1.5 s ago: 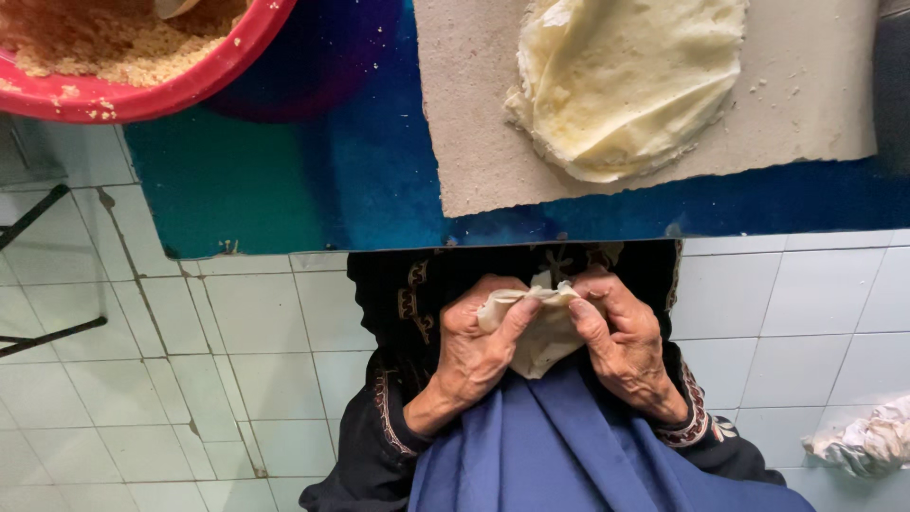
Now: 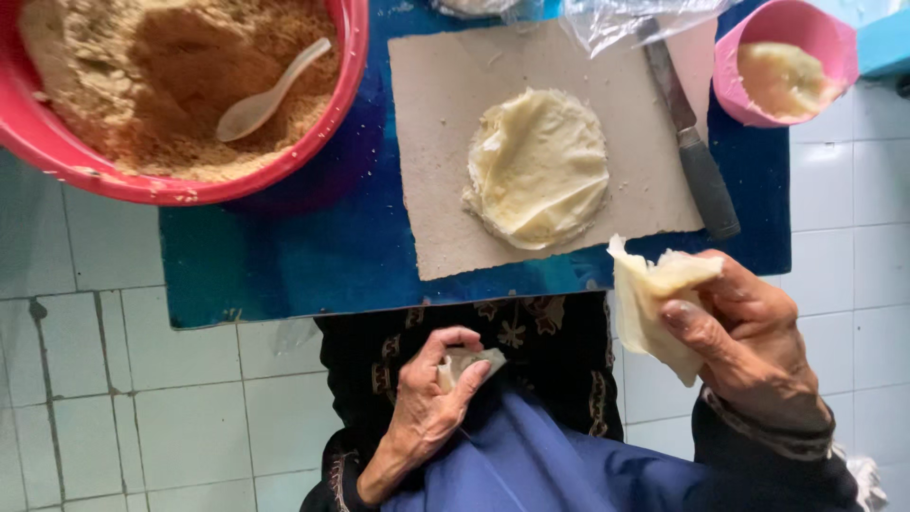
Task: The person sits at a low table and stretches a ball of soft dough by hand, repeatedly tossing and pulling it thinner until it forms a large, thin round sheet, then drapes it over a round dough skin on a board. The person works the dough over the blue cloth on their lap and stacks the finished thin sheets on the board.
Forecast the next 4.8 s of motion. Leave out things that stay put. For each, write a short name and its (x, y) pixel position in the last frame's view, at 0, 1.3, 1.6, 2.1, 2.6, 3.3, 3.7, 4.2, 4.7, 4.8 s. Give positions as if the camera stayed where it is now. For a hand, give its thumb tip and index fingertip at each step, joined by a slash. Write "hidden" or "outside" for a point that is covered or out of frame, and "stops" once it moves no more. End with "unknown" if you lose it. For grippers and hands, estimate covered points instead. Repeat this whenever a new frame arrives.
thin round dough sheet: (657, 306) (533, 152) (529, 145) (546, 173) stops
thin round dough sheet: (469, 367) (444, 353) (440, 353) (485, 384) (492, 353) (497, 349) (497, 357) (491, 345) (506, 370) (511, 368)
left hand: (483, 365)/(472, 340) (469, 355)/(459, 333) (464, 359)/(455, 335) (465, 397)/(466, 351) (482, 370)/(462, 326) (499, 377)/(471, 320) (515, 393)/(472, 322) (500, 378)/(481, 349) (475, 358)/(470, 328) (489, 364)/(473, 330)
right hand: (672, 305)/(658, 275) (510, 201)/(519, 188) (511, 179)/(507, 164) (515, 399)/(494, 371) (529, 335)/(535, 307) (523, 376)/(518, 364) (529, 368)/(519, 371) (518, 385)/(516, 371) (541, 334)/(519, 327) (543, 334)/(521, 326)

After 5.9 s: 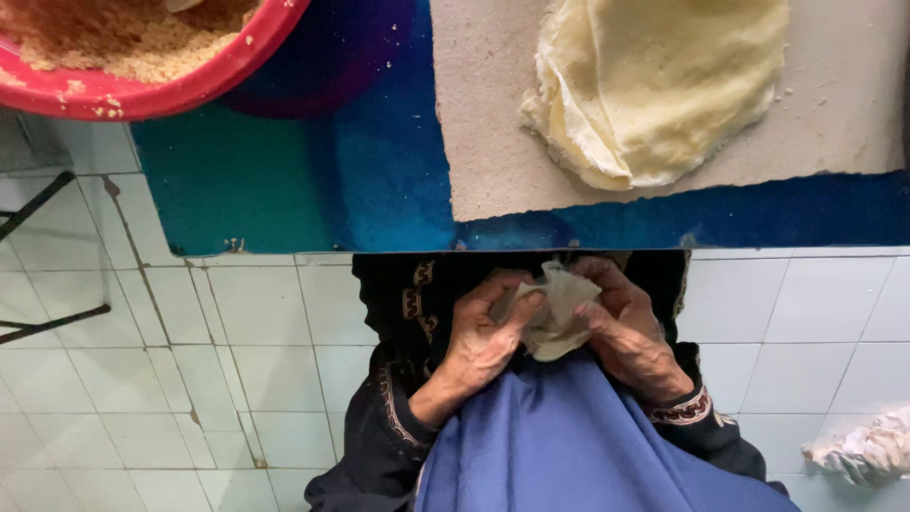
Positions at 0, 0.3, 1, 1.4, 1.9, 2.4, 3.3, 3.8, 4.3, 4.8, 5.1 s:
thin round dough sheet: hidden (570, 323) (576, 318) (569, 326) (572, 323) (580, 309) (692, 394) (674, 90) (649, 66) (679, 49) (756, 69)
thin round dough sheet: (552, 310) (529, 305) (531, 310) (530, 324) (525, 319) (506, 310) (560, 300) (511, 205) (500, 179) (499, 175) (486, 187)
left hand: (539, 301)/(537, 289) (512, 293)/(509, 278) (521, 304)/(518, 285) (535, 319)/(532, 305) (523, 305)/(516, 292) (475, 290)/(481, 289) (609, 328)/(609, 244) (617, 61)/(579, 50) (585, 52)/outside (577, 84)/outside (532, 116)/(527, 35)
right hand: (586, 307)/(575, 281) (603, 302)/(590, 285) (622, 293)/(604, 270) (566, 328)/(582, 300) (573, 324)/(580, 298) (611, 275)/(600, 269) (703, 317)/(713, 286) outside outside (620, 107)/(637, 74) (584, 201)/(610, 125)

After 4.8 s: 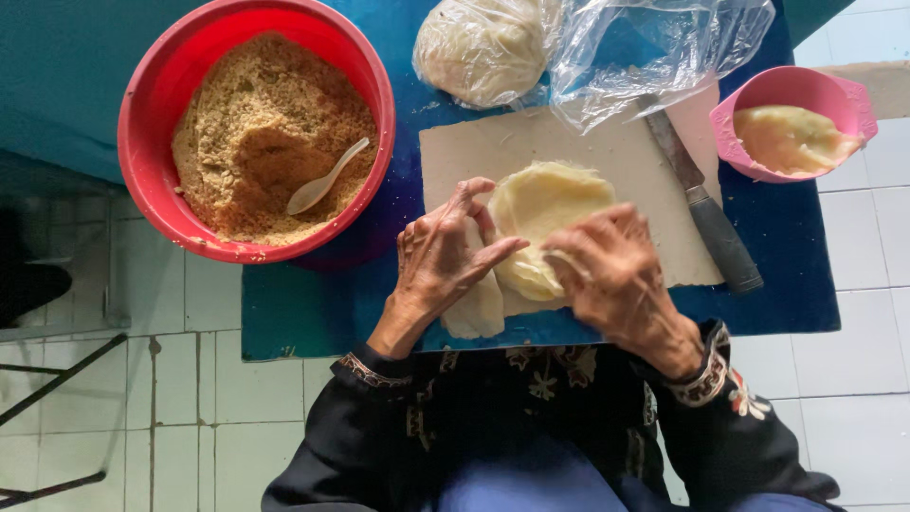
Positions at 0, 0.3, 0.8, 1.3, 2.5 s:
thin round dough sheet: (552, 220) (557, 225) (570, 237) (570, 237) hidden
thin round dough sheet: (475, 302) (461, 302) (547, 327) (556, 153) (557, 226)
left hand: (519, 243)/(487, 185) (485, 258)/(477, 218) (535, 340)/(550, 277) (544, 190)/(546, 175) (538, 250)/(528, 190)
right hand: (548, 254)/(551, 235) (526, 309)/(528, 260) (578, 335)/(572, 316) (602, 190)/(617, 177) (575, 290)/(574, 275)

